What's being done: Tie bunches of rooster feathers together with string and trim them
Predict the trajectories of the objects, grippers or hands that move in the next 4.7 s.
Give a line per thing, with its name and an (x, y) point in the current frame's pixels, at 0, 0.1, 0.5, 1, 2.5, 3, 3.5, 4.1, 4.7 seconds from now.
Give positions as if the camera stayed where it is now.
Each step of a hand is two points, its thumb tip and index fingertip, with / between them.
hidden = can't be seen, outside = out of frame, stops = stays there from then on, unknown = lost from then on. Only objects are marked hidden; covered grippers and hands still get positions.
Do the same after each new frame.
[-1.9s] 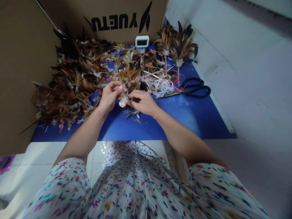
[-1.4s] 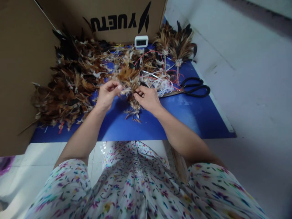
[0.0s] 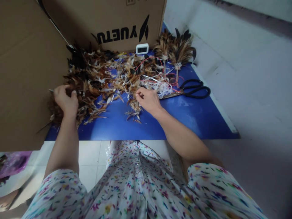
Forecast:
left hand: (76, 91)/(72, 87) (86, 91)/(86, 90) (119, 99)/(120, 84) (119, 89)/(119, 88) (133, 98)/(130, 97) (128, 96)/(126, 96) (112, 85)/(114, 86) (108, 88)/(110, 87) (111, 87)/(112, 87)
right hand: (138, 95)/(135, 97) (138, 95)/(136, 97) (138, 94)/(136, 95) (139, 93)/(136, 95) (135, 98)/(135, 99) (141, 96)/(138, 95) (147, 94)/(138, 89) (141, 93)/(135, 93) (124, 116)/(120, 110)

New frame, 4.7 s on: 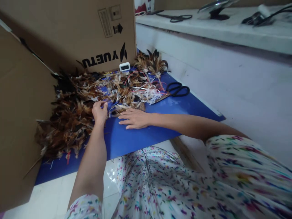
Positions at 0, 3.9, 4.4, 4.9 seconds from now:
left hand: (106, 104)/(106, 103) (68, 42)/(67, 39) unknown
right hand: (126, 128)/(119, 124) (154, 14)/(166, 13) (145, 35)/(162, 35) (145, 86)/(155, 84)

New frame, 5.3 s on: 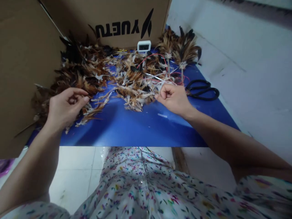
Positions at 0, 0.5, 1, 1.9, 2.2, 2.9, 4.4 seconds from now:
left hand: (89, 97)/(88, 94) (87, 119)/(86, 112) (82, 104)/(80, 102) (103, 98)/(103, 98) (101, 93)/(102, 93) (109, 90)/(109, 88) (139, 94)/(133, 98)
right hand: (156, 97)/(166, 100) (151, 104)/(159, 106) (150, 106)/(157, 108) (149, 107)/(156, 109) (149, 107)/(155, 108) (151, 108)/(155, 109) (168, 65)/(160, 66)

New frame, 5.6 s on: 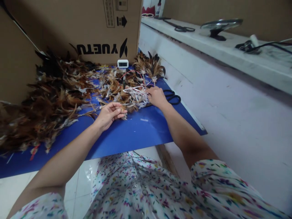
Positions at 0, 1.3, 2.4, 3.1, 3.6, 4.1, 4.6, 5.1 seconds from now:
small tan and white feather bunch: (123, 111) (126, 108) (125, 105) (120, 103) (111, 95) (116, 99) (119, 100) (122, 102)
left hand: (125, 111)/(120, 106) (128, 111)/(123, 112) (125, 108)/(121, 111) (122, 109)/(117, 111) (114, 100)/(111, 104) (120, 105)/(115, 107) (121, 106)/(117, 109) (124, 106)/(119, 109)
right hand: (149, 94)/(144, 92) (128, 107)/(129, 108) (127, 104)/(129, 105) (125, 117)/(126, 119) (125, 112)/(128, 108) (125, 110)/(127, 106) (126, 114)/(127, 110) (123, 115)/(125, 108)

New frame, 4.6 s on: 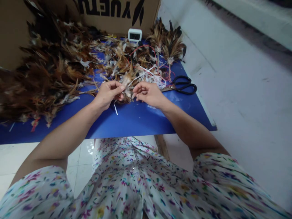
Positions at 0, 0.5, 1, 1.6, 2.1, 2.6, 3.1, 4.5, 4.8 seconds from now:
small tan and white feather bunch: (127, 80) (130, 81) (132, 84) (135, 90) (133, 84) (133, 86) (134, 89) stops
left hand: (128, 87)/(123, 90) (132, 87)/(125, 90) (134, 92)/(128, 92) (136, 96)/(130, 96) (132, 91)/(125, 91) (132, 91)/(124, 91) (128, 91)/(125, 91) stops
right hand: (133, 96)/(134, 92) (130, 97)/(133, 90) (133, 87)/(137, 85) (131, 90)/(134, 88) (137, 81)/(138, 81) (134, 84)/(138, 82) (132, 84)/(137, 84) (130, 84)/(136, 85) (130, 86)/(136, 86)

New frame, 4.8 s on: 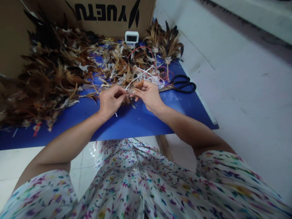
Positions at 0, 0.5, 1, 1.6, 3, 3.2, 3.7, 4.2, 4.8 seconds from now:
small tan and white feather bunch: (131, 92) (132, 91) (134, 89) (135, 89) (129, 84) (127, 83) (121, 80) (121, 77) (124, 80)
white tying string: (127, 88) (127, 87) (128, 87) (129, 87) (126, 91) stops
left hand: (125, 94)/(125, 94) (124, 93)/(124, 93) (126, 94)/(125, 94) (134, 94)/(130, 99) (129, 89)/(124, 93) (126, 88)/(122, 92) (121, 84)/(117, 89) (121, 80)/(117, 88) (125, 87)/(121, 91)
right hand: (127, 88)/(134, 87) (126, 95)/(131, 92) (126, 93)/(129, 91) (129, 91)/(131, 92) (131, 90)/(133, 91) (134, 94)/(132, 95) (130, 100)/(125, 98) (129, 99)/(129, 100) (132, 91)/(134, 92)

